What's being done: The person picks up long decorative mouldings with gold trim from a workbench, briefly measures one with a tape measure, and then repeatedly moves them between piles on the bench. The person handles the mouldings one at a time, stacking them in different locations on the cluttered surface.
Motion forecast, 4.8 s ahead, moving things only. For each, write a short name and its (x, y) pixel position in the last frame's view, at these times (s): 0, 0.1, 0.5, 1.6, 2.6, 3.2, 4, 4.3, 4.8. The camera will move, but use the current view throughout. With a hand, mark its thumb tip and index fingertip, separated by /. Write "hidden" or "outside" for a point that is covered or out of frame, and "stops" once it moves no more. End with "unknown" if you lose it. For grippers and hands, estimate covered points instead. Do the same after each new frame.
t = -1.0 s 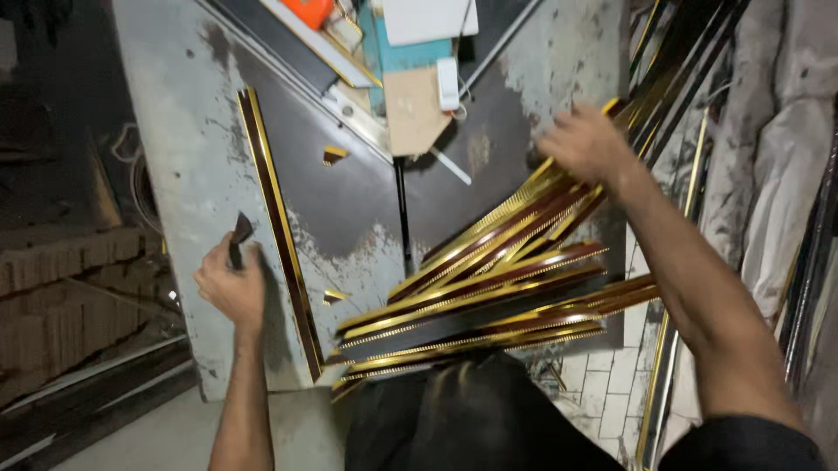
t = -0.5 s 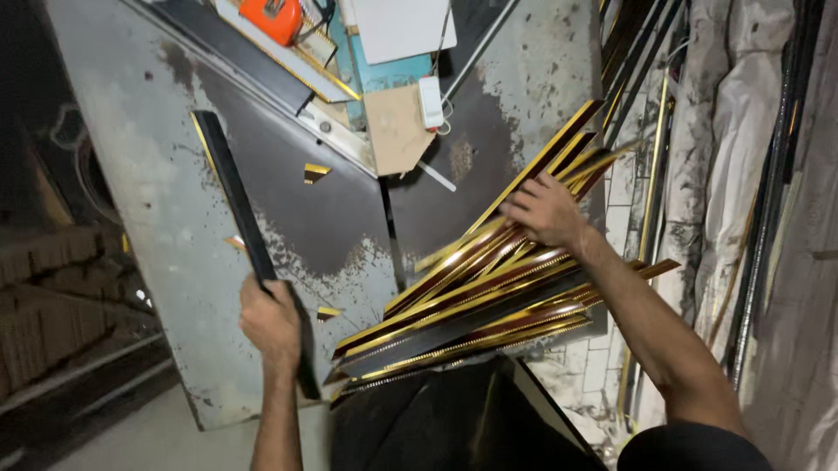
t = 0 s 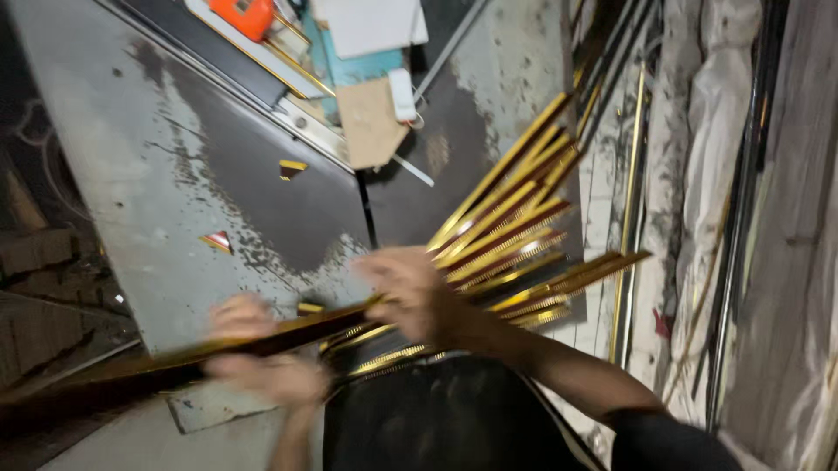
long gold and maroon moulding: (183, 366) (178, 395) (420, 157) (440, 113) (468, 146) (464, 160) (468, 150) (463, 192) hidden
bundle of gold-trimmed mouldings: (491, 268) (491, 268) (491, 268) (491, 268) (491, 268) (491, 268) (491, 268) (491, 268) (514, 306)
small gold and brown offcut: (292, 167) (292, 167) (292, 167) (292, 167) (292, 167) (302, 256) hidden hidden hidden
left hand: (224, 363)/(249, 335) (268, 370)/(275, 337) (314, 289)/(306, 283) (253, 317)/(233, 317) (207, 283)/(184, 260) (313, 272)/(302, 243) (257, 293)/(260, 293) (106, 262)/(37, 272) (452, 292)/(420, 246)
right hand: (376, 313)/(363, 279) (355, 316)/(334, 299) (444, 117)/(448, 87) (430, 127)/(467, 55) (434, 183)/(472, 120) (432, 187)/(476, 111) (452, 180)/(463, 123) (468, 183)/(462, 183) (542, 316)/(569, 308)

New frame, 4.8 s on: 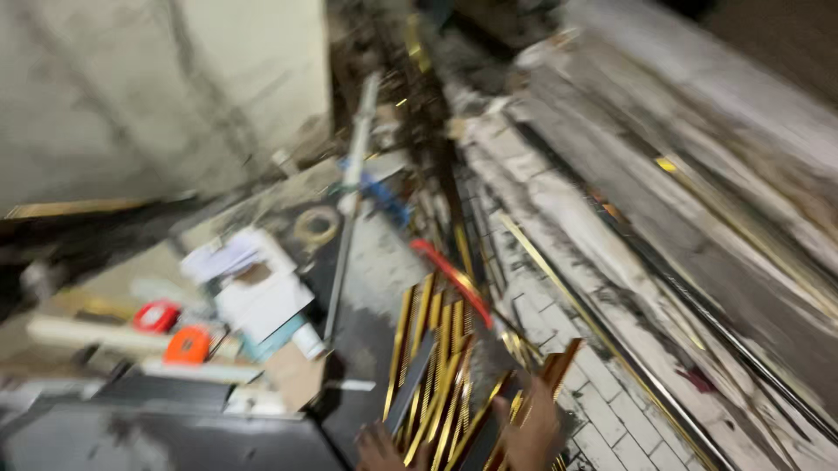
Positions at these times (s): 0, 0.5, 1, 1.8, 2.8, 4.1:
bundle of gold-trimmed mouldings: (448, 399) (482, 436) (487, 437) (485, 408) (384, 468) outside
left hand: (425, 437)/(375, 411) (467, 465)/(428, 461) outside/(451, 468) outside outside outside
right hand: (497, 402)/(512, 381) (469, 460)/(498, 448) (468, 459)/(470, 454) outside outside outside

